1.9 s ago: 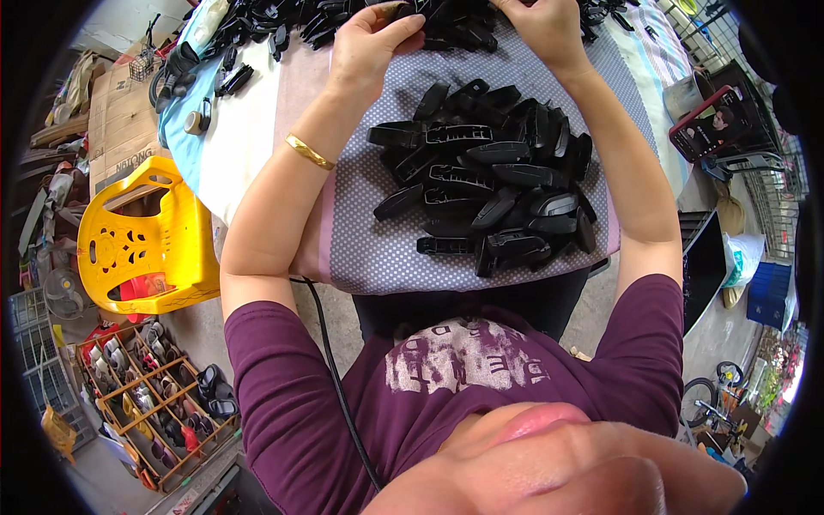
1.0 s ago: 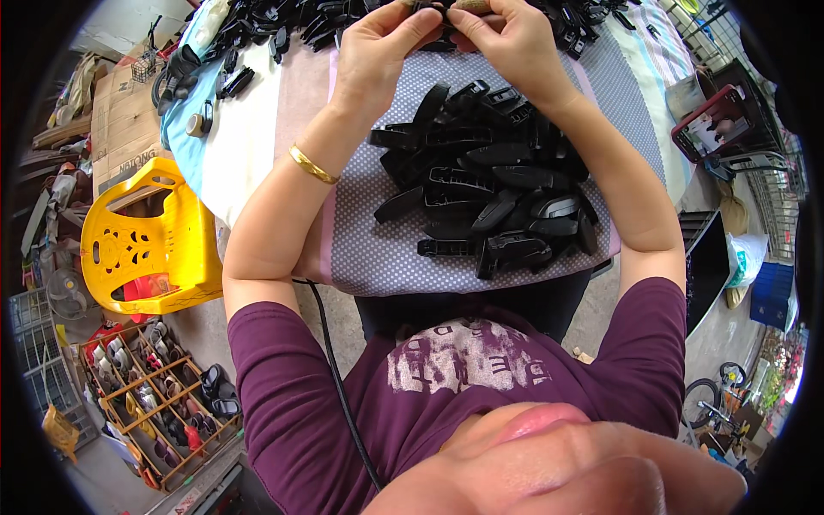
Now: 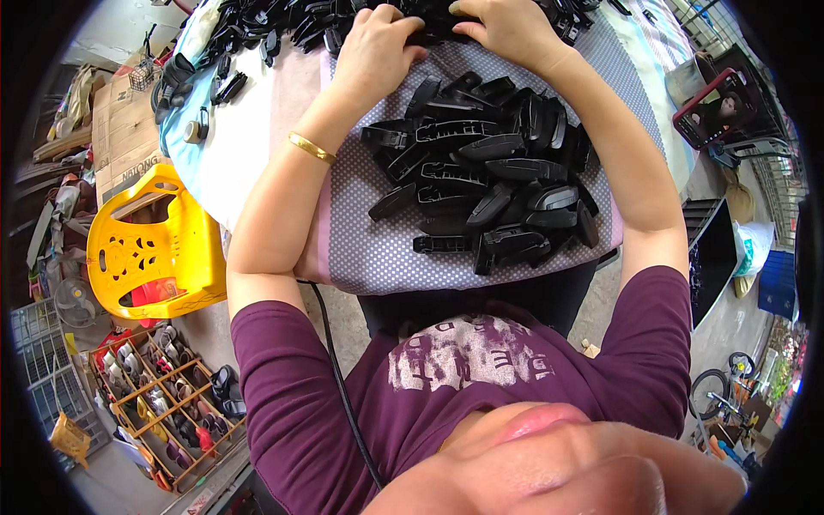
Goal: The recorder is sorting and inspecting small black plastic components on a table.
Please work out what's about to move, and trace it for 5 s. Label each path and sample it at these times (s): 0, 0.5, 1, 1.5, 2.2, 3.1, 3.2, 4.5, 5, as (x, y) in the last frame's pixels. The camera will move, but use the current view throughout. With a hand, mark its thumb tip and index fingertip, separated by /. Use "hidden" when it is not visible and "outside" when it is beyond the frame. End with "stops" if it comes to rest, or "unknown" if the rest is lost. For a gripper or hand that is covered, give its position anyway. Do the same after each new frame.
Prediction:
black plastic clip: (425, 32) (432, 19) (427, 9) (425, 27) hidden hidden hidden hidden hidden
black plastic clip: hidden hidden hidden hidden (482, 38) outside outside outside outside
left hand: (421, 46)/(420, 21) (420, 35)/(420, 15) (405, 17)/outside (411, 24)/outside (473, 47)/(473, 34) outside outside outside outside
right hand: (455, 31)/(458, 16) (444, 16)/(423, 9) (434, 14)/outside (432, 42)/(439, 44) outside (476, 1)/outside (475, 1)/outside (459, 7)/outside (457, 5)/outside

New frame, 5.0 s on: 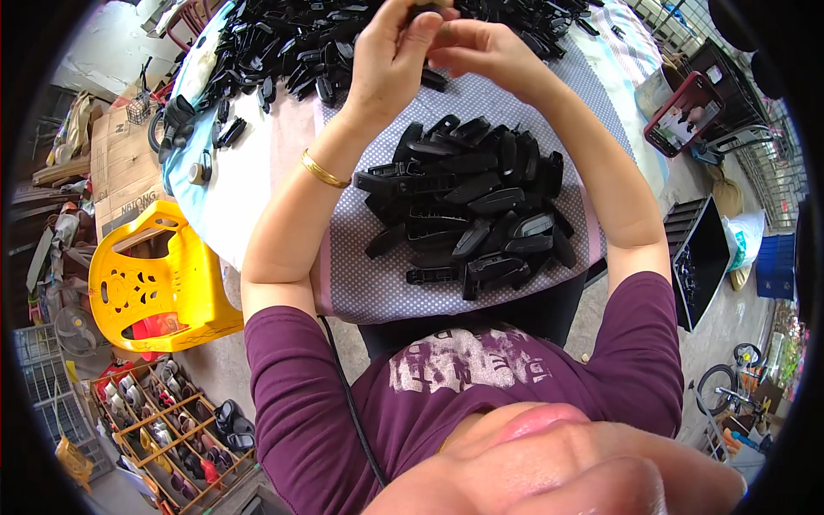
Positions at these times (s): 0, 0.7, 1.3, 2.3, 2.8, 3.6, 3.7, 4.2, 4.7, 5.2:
black plastic clip: hidden hidden (426, 71) (455, 87) (462, 87) (462, 56) (462, 56) (476, 58) (472, 71) hidden
left hand: (427, 20)/(440, 10) (454, 41)/(463, 47) (518, 168)/(530, 145) (462, 99)/(451, 78) (456, 108)/(454, 82) (452, 68)/(453, 40) (454, 70)/(454, 41) (451, 57)/(458, 33) (467, 78)/(475, 43) (531, 102)/(499, 90)
right hand: (429, 52)/(418, 38) (421, 55)/(407, 10) outside (523, 18)/(531, 1) (472, 97)/(445, 72) (479, 74)/(474, 44) (477, 69)/(472, 50) (462, 86)/(459, 67) (486, 71)/(480, 55) (519, 54)/(524, 49)

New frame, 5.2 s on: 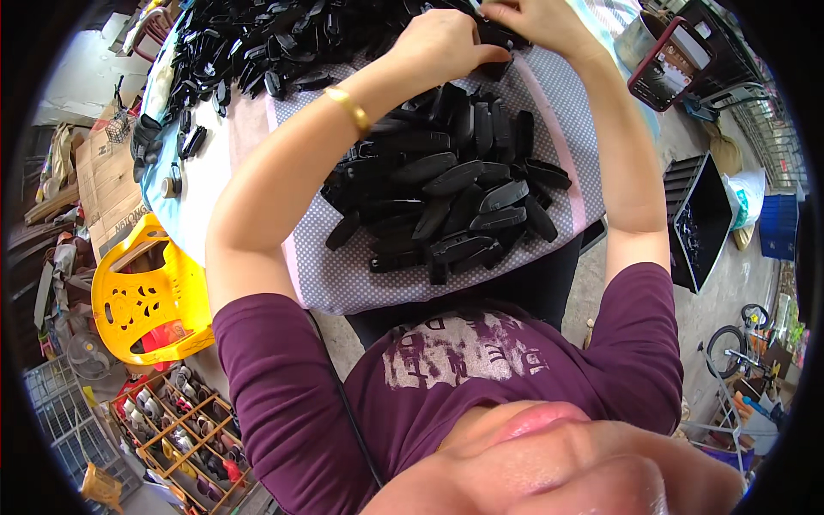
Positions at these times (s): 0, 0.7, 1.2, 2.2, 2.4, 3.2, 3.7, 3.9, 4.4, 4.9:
black plastic clip: (491, 67) (454, 26) (433, 4) (439, 6) (442, 12) hidden hidden hidden hidden hidden
black plastic clip: hidden hidden hidden hidden hidden (485, 76) (427, 7) (432, 8) (438, 5) (440, 5)
left hand: (500, 63)/(465, 54) (447, 48)/(437, 26) (426, 16)/(432, 3) (413, 2)/outside (416, 6)/outside (485, 79)/(475, 61) (407, 21)/(413, 1) (416, 24)/(419, 1) (419, 25)/outside (412, 20)/outside
right hand: (483, 14)/(490, 8) (474, 5)/outside (439, 15)/(444, 5) (429, 20)/(442, 12) (427, 36)/(433, 31) outside (431, 19)/outside (451, 2)/outside outside/(440, 8) (441, 4)/(444, 10)

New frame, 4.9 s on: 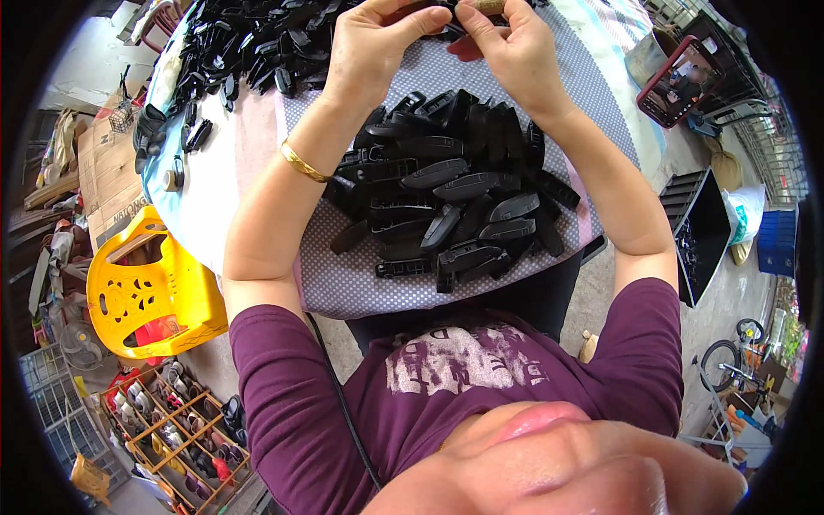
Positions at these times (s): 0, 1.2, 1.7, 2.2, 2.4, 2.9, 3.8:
black plastic clip: (451, 10) (538, 183) stops
black plastic clip: hidden hidden (475, 25) (449, 26) (438, 17) (437, 14) hidden
left hand: (420, 24)/outside (512, 119)/(521, 100) (485, 46)/(475, 25) (437, 34)/(438, 16) (426, 28)/(425, 9) (415, 18)/(426, 6) (492, 111)/(508, 92)
right hand: (451, 9)/(453, 16) (522, 40)/(523, 28) (491, 5)/outside (472, 13)/outside (454, 20)/(445, 7) (447, 16)/(444, 3) (538, 24)/(522, 11)

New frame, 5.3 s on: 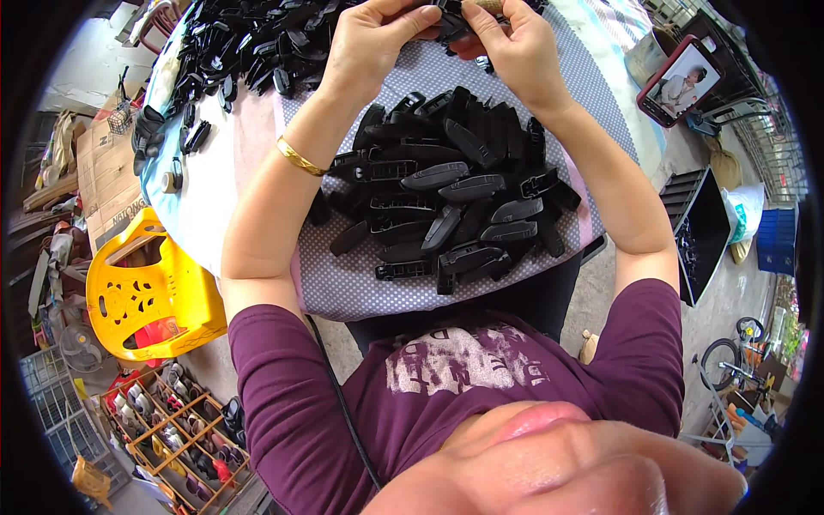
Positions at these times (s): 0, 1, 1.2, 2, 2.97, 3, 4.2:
black plastic clip: (449, 15) (448, 16) (453, 20) (482, 173) stops
black plastic clip: hidden hidden hidden (485, 61) (450, 13) (451, 12) hidden
left hand: (426, 18)/outside (416, 10)/outside (424, 15)/outside (476, 65)/(493, 56) (418, 12)/outside (419, 13)/outside (484, 102)/(507, 71)
right hand: (462, 10)/(457, 17) (437, 44)/(430, 36) (437, 43)/(436, 38) (533, 22)/(532, 15) (460, 13)/(443, 11) (460, 13)/(442, 11) (513, 9)/outside

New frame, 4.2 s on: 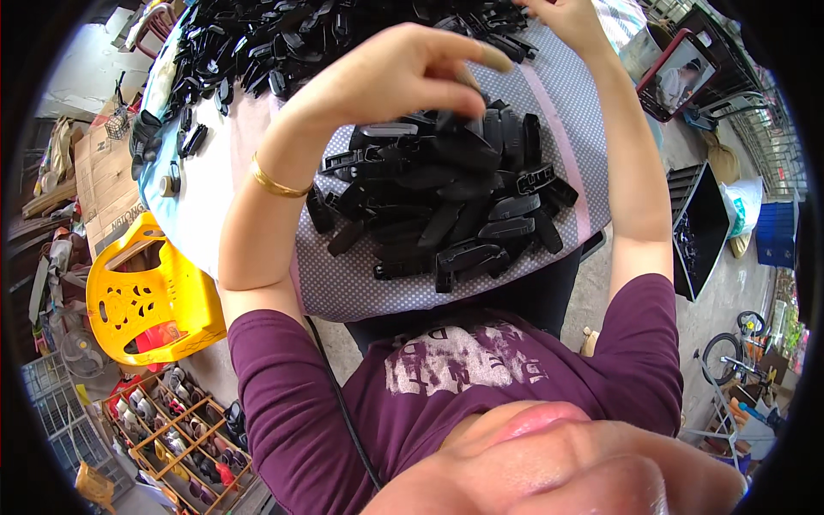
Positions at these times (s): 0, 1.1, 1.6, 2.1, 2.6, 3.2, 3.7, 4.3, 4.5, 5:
black plastic clip: hidden (440, 11) (440, 7) (443, 21) (467, 117) (467, 117) (467, 117) (467, 117) (467, 117) hidden
black plastic clip: hidden hidden hidden hidden hidden (484, 25) (445, 8) (444, 15) (440, 31) (467, 125)
left hand: (476, 100)/(499, 69) (415, 26)/outside (418, 21)/outside (397, 20)/(412, 6) (492, 64)/(503, 52) (464, 44)/(466, 24) (430, 22)/(430, 1) outside (431, 13)/(446, 4) (510, 53)/(511, 44)
right hand: (504, 7)/outside (456, 5)/(445, 8) (445, 10)/(447, 18) (425, 42)/(425, 37) (516, 15)/(508, 7) (503, 15)/(514, 11) (455, 24)/(447, 1) (432, 38)/(438, 44) (458, 23)/(460, 33) (512, 14)/(510, 11)

